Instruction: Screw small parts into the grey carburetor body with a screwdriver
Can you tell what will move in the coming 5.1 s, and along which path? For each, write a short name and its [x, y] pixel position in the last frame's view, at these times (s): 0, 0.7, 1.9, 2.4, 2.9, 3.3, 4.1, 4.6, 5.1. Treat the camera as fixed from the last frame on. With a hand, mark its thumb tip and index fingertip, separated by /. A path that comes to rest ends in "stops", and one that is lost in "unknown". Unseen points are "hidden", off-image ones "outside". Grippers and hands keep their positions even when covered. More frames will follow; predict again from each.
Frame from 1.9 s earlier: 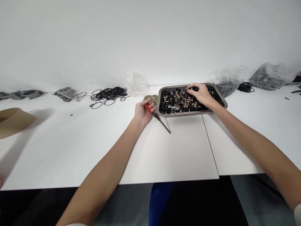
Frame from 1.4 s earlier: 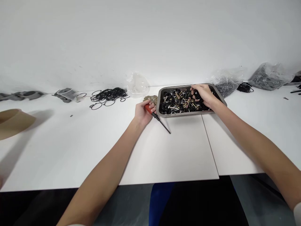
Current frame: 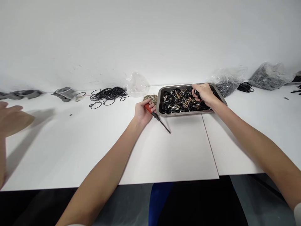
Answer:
right hand: [190, 85]/[194, 93] [186, 87]/[189, 97] [193, 97]/[190, 95] [190, 94]/[188, 92] [189, 92]/[190, 89] [187, 92]/[189, 90] [189, 92]/[190, 91] [193, 91]/[192, 87] [189, 95]/[186, 96]

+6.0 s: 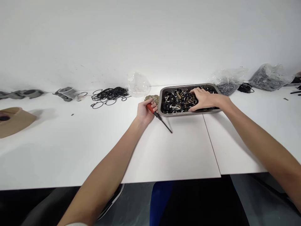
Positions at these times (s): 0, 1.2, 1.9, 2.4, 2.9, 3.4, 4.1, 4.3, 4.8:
handful of small black and brass parts: hidden [198, 101] [205, 93] [205, 94] [207, 91] [208, 91] [206, 94] [206, 94] [203, 94]
right hand: [188, 112]/[188, 95] [195, 106]/[193, 100] [203, 93]/[198, 91] [200, 91]/[201, 91] [201, 83]/[205, 87] [201, 88]/[204, 89] [197, 87]/[201, 92] [198, 89]/[202, 94] [197, 85]/[200, 94]

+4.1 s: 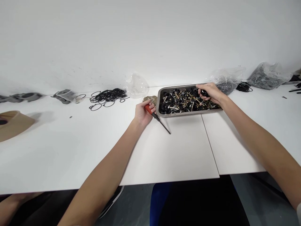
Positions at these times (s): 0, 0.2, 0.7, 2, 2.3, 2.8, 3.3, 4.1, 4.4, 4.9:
small black fitting with metal pin: hidden hidden hidden hidden hidden hidden [200, 91] [198, 92] [196, 93] [196, 95]
right hand: [195, 87]/[199, 92] [196, 89]/[200, 93] [195, 85]/[198, 94] [195, 90]/[198, 98] [197, 88]/[198, 96] [197, 86]/[198, 96] [195, 91]/[195, 94] [194, 95]/[193, 94] [192, 94]/[190, 95] [188, 97]/[188, 98]

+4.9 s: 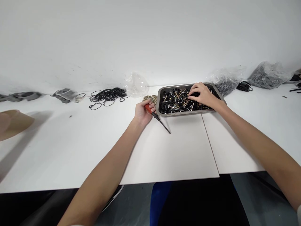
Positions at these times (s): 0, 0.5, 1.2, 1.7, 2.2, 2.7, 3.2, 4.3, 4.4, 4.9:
small black fitting with metal pin: [196, 94] [199, 89] [200, 88] [197, 87] [197, 89] [198, 84] hidden hidden hidden hidden
right hand: [188, 97]/[188, 98] [193, 89]/[193, 92] [194, 87]/[196, 89] [197, 79]/[196, 83] [193, 91]/[193, 92] [196, 85]/[195, 87] [194, 92]/[193, 90] [197, 82]/[196, 80] [198, 82]/[197, 80] [198, 87]/[198, 85]

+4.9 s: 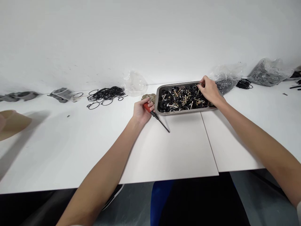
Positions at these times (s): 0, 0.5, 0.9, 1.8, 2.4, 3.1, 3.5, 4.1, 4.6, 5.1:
right hand: [197, 85]/[198, 83] [194, 95]/[196, 91] [196, 97]/[198, 93] [193, 91]/[196, 92] [199, 84]/[197, 86] [197, 92]/[195, 89] [203, 86]/[201, 81] [201, 91]/[202, 88] [199, 85]/[197, 86] [198, 86]/[195, 86]

